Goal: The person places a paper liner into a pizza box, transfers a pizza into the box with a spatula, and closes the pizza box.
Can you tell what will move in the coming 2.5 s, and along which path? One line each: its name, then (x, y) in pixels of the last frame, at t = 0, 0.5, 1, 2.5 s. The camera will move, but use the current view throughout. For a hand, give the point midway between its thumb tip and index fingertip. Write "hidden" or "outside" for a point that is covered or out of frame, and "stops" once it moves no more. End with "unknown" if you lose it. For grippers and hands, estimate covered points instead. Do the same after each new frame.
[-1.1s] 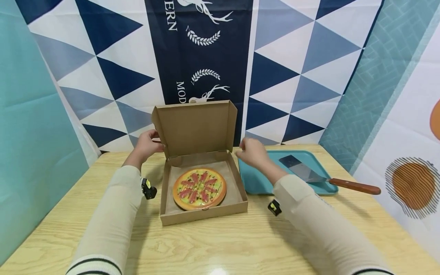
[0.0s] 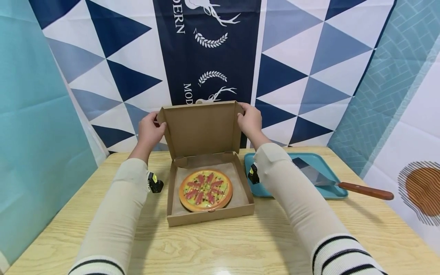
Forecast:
brown cardboard pizza box lid: (201, 130) (200, 128) (202, 131) (204, 139)
left hand: (171, 118) (169, 118) (175, 120) (176, 130)
right hand: (246, 107) (245, 106) (244, 112) (248, 124)

